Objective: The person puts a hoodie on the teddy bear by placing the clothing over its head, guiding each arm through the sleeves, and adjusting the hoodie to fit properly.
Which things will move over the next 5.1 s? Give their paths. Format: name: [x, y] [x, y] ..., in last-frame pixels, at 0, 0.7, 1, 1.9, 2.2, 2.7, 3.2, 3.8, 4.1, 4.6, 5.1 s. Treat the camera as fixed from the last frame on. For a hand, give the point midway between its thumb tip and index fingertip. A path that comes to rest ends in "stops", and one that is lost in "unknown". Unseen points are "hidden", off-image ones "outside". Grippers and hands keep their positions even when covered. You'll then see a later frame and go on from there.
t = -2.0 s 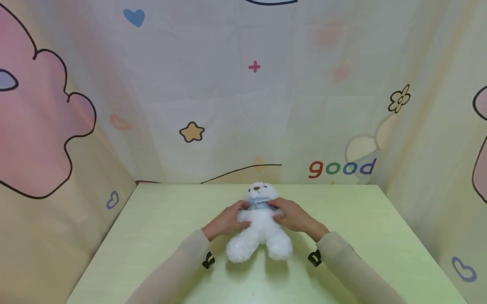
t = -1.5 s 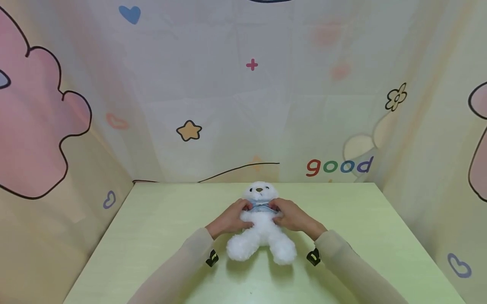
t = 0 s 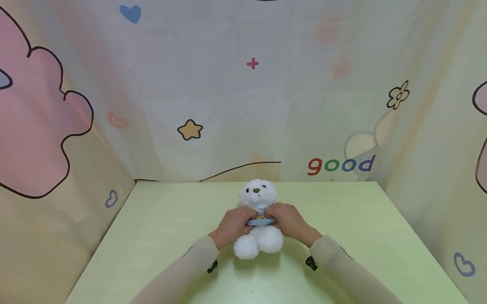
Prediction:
light blue toy hoodie: [260, 218] [265, 208] [268, 206] [264, 208] [265, 209] [262, 209] [263, 209] [262, 210] [262, 210] [264, 210] [267, 208]
left hand: [255, 218] [268, 212] [273, 212] [273, 216] [275, 216] [273, 215] [273, 215] [273, 215] [273, 215] [274, 214] [276, 213]
right hand: [272, 215] [274, 209] [278, 211] [279, 212] [281, 212] [279, 210] [283, 209] [281, 206] [281, 204] [281, 210] [289, 202]

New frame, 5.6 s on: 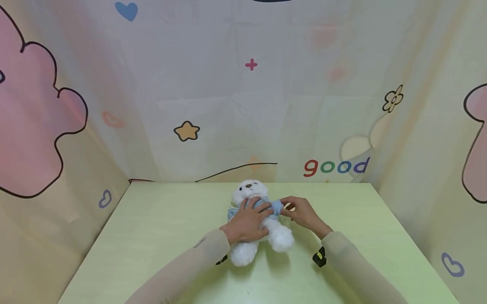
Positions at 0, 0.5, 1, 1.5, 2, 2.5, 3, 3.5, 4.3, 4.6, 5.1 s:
light blue toy hoodie: [261, 209] [262, 209] [261, 209] [262, 209] [260, 208] [252, 210] [250, 211] stops
left hand: [272, 214] [272, 217] [271, 215] [271, 215] [257, 206] [238, 212] stops
right hand: [280, 203] [284, 203] [285, 203] [289, 198] [271, 209] [264, 211] [256, 213] [254, 214] [251, 216] stops

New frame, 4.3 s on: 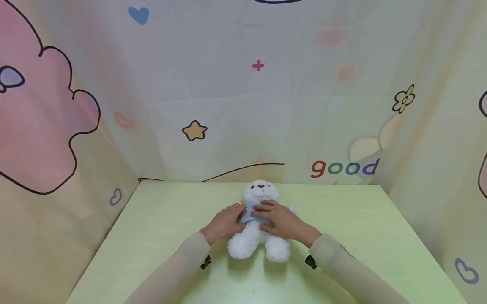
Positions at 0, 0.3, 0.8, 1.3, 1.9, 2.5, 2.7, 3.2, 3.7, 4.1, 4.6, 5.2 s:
left hand: [246, 217] [247, 215] [246, 214] [248, 215] [247, 216] [246, 212] [248, 212] [247, 217] [237, 209] [240, 207] stops

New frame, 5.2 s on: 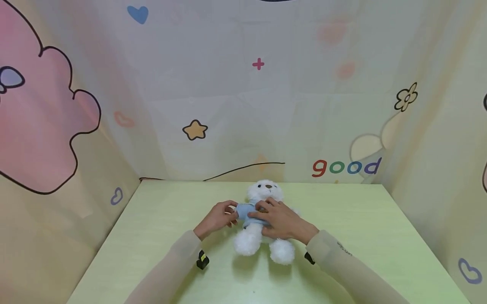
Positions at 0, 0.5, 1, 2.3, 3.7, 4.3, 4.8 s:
left hand: [242, 206] [239, 204] [238, 206] [238, 208] [256, 225] [254, 209] [253, 213]
right hand: [257, 217] [258, 219] [258, 219] [291, 210] [274, 225] [270, 210] [269, 213]

